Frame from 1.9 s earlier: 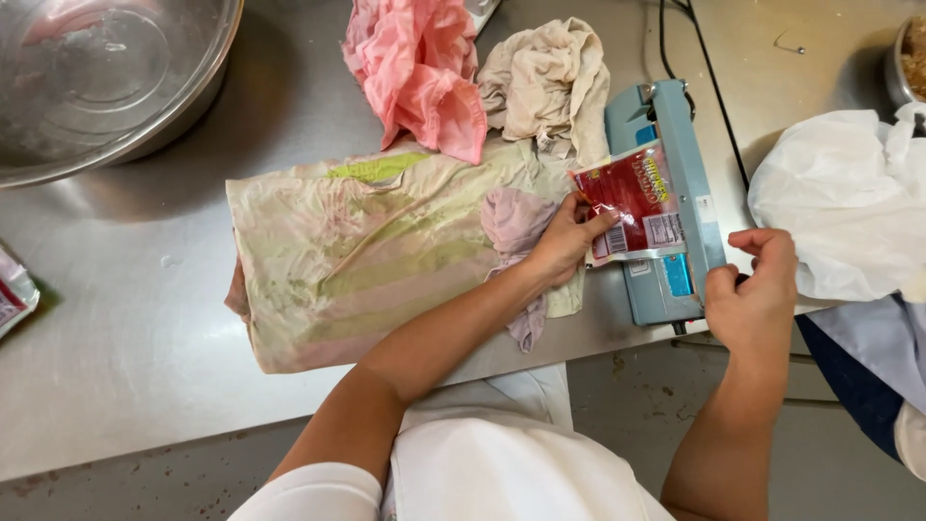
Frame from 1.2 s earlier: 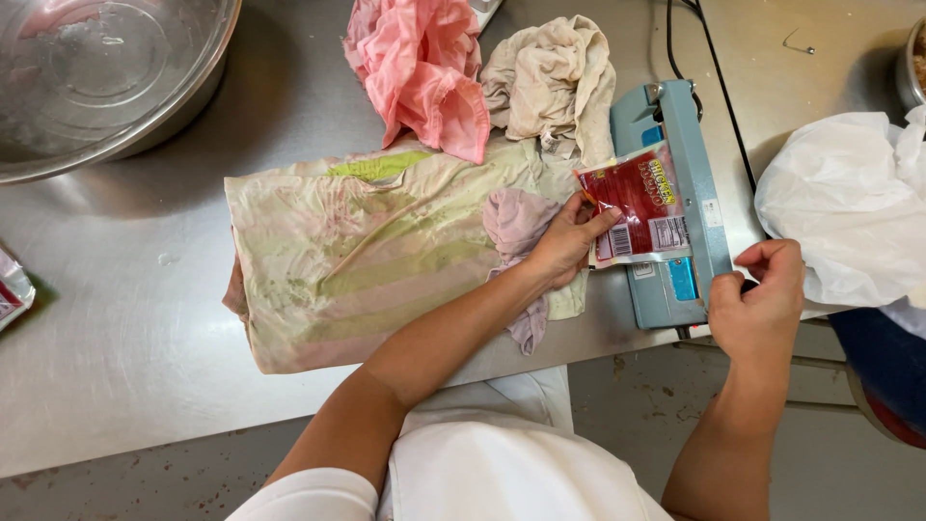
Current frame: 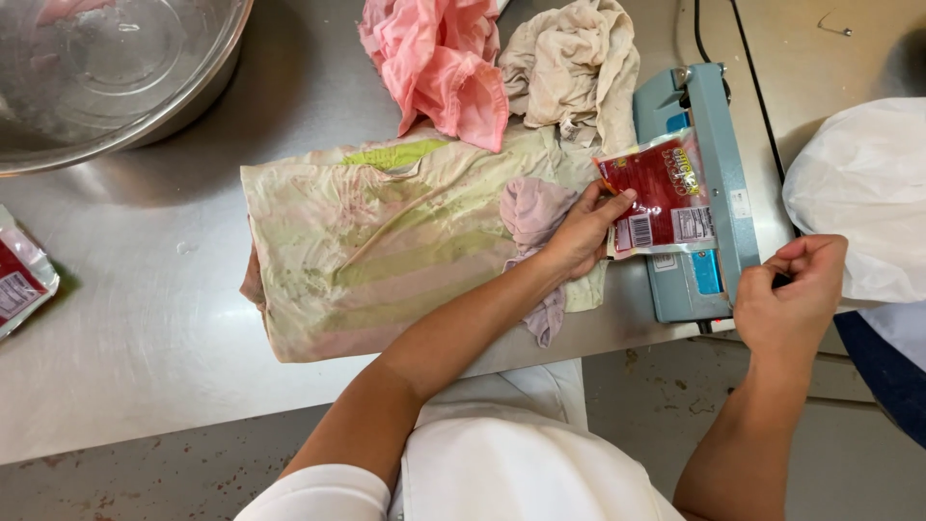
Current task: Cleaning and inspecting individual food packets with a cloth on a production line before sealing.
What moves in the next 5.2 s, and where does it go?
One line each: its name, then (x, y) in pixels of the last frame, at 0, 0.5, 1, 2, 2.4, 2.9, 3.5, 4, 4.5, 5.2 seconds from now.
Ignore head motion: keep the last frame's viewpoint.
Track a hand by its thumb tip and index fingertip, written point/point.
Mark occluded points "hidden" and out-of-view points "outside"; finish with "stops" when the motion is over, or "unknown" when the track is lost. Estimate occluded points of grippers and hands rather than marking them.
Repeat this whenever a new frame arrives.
red food packet: (655, 195) (654, 192) (448, 273) (432, 256) (438, 270) (430, 283) (444, 269) (446, 260) (444, 256) (443, 265)
lilac wiping cloth: (535, 227) (535, 227) (530, 265) (477, 287) (508, 232) (473, 232) (551, 227) (575, 256) (580, 252) (546, 291)
blue heat sealer lever with black knob: (728, 182) (742, 185) (760, 189) stops
left hand: (630, 192)/(625, 187) (639, 191)/(613, 177) (421, 272)/(389, 203) (376, 284)/(371, 288) (377, 289)/(371, 292) (376, 289)/(373, 290) (379, 289)/(371, 290) (491, 335)/(475, 303) (464, 320)/(465, 309) (453, 339)/(454, 334)
right hand: (773, 276)/(788, 260) (795, 257)/(795, 240) (525, 239)/(533, 187) (411, 350)/(403, 328) (485, 247)/(472, 219) (427, 238)/(413, 214) (508, 271)/(492, 243) (529, 293)/(533, 266) (554, 271)/(562, 238) (496, 350)/(471, 325)

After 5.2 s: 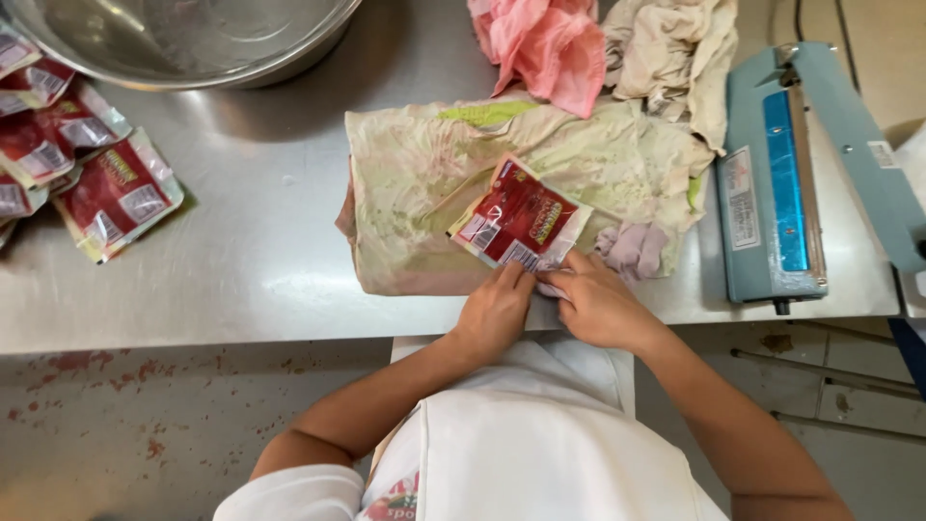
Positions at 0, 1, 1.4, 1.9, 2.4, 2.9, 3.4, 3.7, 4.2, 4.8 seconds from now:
red food packet: (521, 220) (516, 223) (420, 248) hidden hidden hidden hidden hidden hidden hidden
lilac wiping cloth: (619, 253) (620, 211) (608, 194) (604, 194) (612, 203) (616, 206) (621, 236) (620, 236) (611, 233) (610, 233)
left hand: (524, 290)/(525, 286) (525, 286)/(526, 288) (362, 207)/(363, 206) outside (496, 266)/(503, 237) (530, 300)/(540, 280) (561, 301)/(571, 289) (570, 289)/(586, 278) (545, 324)/(550, 312) (510, 356)/(518, 337)
right hand: (563, 305)/(540, 281) (598, 238)/(576, 202) (613, 224)/(593, 189) (607, 228)/(588, 190) (598, 233)/(587, 196) (596, 230)/(583, 196) (584, 270)/(578, 244) (580, 273)/(577, 244) (584, 271)/(579, 226) (592, 261)/(588, 224)

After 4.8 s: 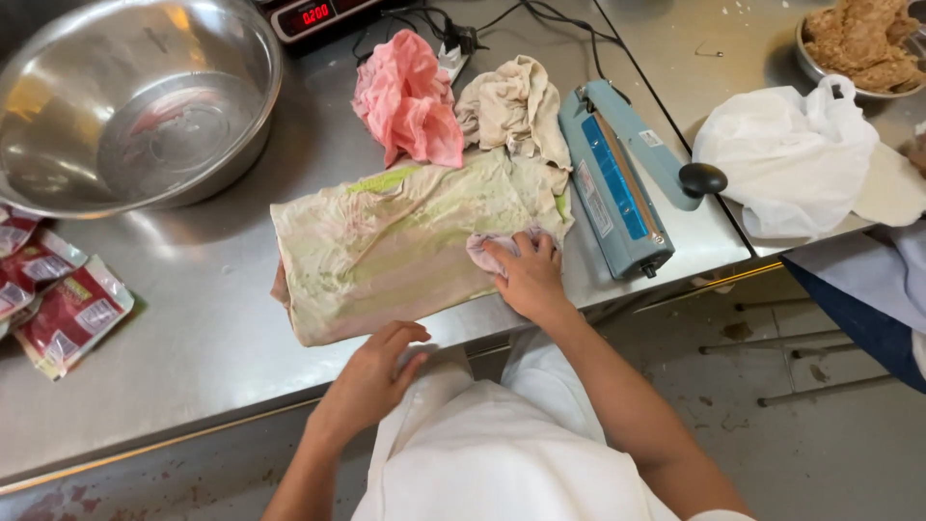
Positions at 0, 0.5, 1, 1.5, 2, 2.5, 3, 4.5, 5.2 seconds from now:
red food packet: hidden hidden (98, 112) (98, 112) (105, 86) (120, 98) (269, 77) (478, 268) (465, 266)
lilac wiping cloth: (506, 249) (541, 281) (547, 218) (552, 218) (551, 224) (551, 228) (515, 186) (542, 201) (557, 185)
left hand: (423, 355)/(428, 339) (365, 347)/(370, 333) (410, 325)/(406, 308) (394, 317)/(395, 314) (74, 54)/(64, 63) (86, 87)/(72, 84) (264, 73)/(274, 77) (424, 252)/(436, 261) (423, 248)/(428, 257)
right hand: (499, 276)/(487, 247) (541, 294)/(528, 268) (524, 243)/(518, 221) (538, 246)/(529, 220) (545, 247)/(534, 222) (545, 255)/(534, 230) (486, 199)/(484, 176) (533, 261)/(536, 264) (545, 193)/(553, 159)

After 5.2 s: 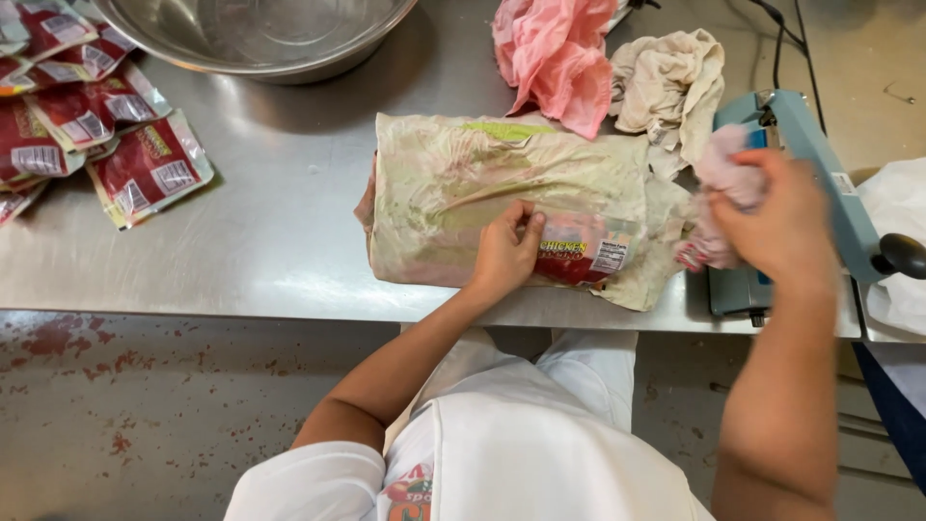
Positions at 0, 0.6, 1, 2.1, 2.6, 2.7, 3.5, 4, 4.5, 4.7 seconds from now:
red food packet: (582, 249) (550, 266) (561, 253) (563, 252) (566, 250) (567, 250) (738, 216) (732, 194) (722, 191) (722, 190)
lilac wiping cloth: (721, 195) (552, 250) (593, 260) (605, 261) (644, 163) stops
blue heat sealer lever with black knob: (831, 181) (831, 181) (831, 181) (831, 181) (831, 181) (831, 181) (831, 181) (808, 183) (785, 191) (786, 189)
left hand: (540, 214)/(537, 223) (544, 233)/(535, 238) (541, 225)/(541, 226) (536, 226)/(537, 228) (538, 228)/(536, 226) (536, 218)/(531, 212) (724, 220)/(699, 208) (713, 206)/(685, 189) (703, 202)/(681, 191) (701, 197)/(681, 191)
right hand: (706, 201)/(729, 165) (543, 266)/(546, 220) (602, 267)/(604, 244) (613, 261)/(612, 247) (595, 236)/(602, 235) (596, 238)/(606, 242) (805, 236)/(811, 245) (880, 213)/(896, 191) (817, 269)/(813, 251) (818, 268)/(812, 254)

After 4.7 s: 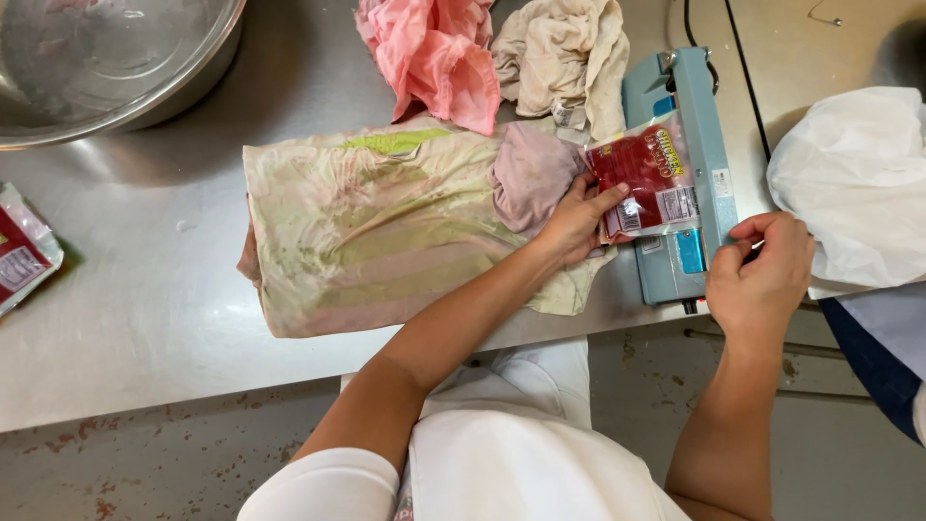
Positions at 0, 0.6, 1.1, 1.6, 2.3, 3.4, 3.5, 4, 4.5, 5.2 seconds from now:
red food packet: (641, 179) (641, 183) (642, 177) (644, 183) (580, 225) (439, 260) (460, 245) (470, 260) (441, 260) (467, 249)
lilac wiping cloth: (535, 175) (535, 175) (535, 175) (535, 175) (535, 175) (479, 227) (467, 252) (512, 232) (471, 220) (530, 277)
blue heat sealer lever with black knob: (710, 166) (710, 170) (711, 163) (712, 171) (728, 155) (740, 165) stops
left hand: (623, 187)/(607, 175) (632, 189)/(615, 173) (632, 186)/(614, 171) (628, 183)/(615, 173) (550, 227)/(548, 183) (407, 275)/(405, 275) (406, 274)/(403, 274) (411, 274)/(406, 276) (409, 274)/(405, 275) (409, 242)/(395, 238)
right hand: (748, 256)/(741, 242) (757, 250)/(746, 239) (752, 255)/(740, 249) (750, 258)/(741, 250) (777, 202)/(778, 178) (454, 246)/(439, 224) (450, 295)/(431, 271) (510, 253)/(498, 229) (454, 265)/(439, 239) (536, 314)/(512, 287)

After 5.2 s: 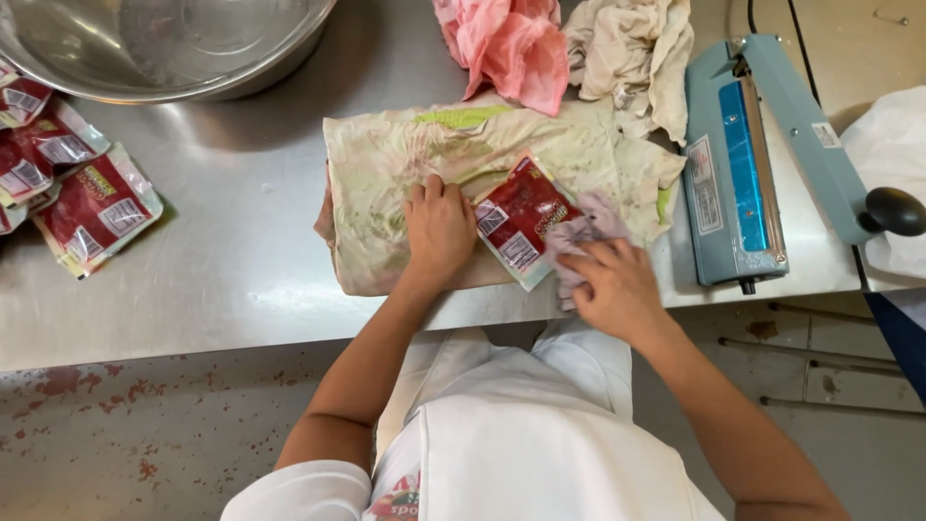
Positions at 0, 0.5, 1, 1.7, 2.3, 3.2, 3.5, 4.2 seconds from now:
red food packet: (524, 220) (521, 206) (528, 211) (525, 212) (528, 215) (528, 206) (405, 254) outside
lilac wiping cloth: (589, 243) (633, 230) (622, 240) (616, 241) (620, 237) (616, 191) (608, 195) (610, 199)
left hand: (469, 211)/(457, 207) (540, 255)/(539, 254) (557, 249)/(551, 250) (557, 252)/(545, 250) (540, 273)/(539, 281) (532, 254)/(530, 255) (335, 217)/(329, 216) (320, 164)/(315, 138)
right hand: (587, 286)/(564, 260) (594, 277)/(596, 229) (592, 281)/(588, 242) (580, 273)/(564, 249) (592, 271)/(568, 250) (603, 200)/(594, 168) (609, 211)/(599, 174) (608, 219)/(600, 189)

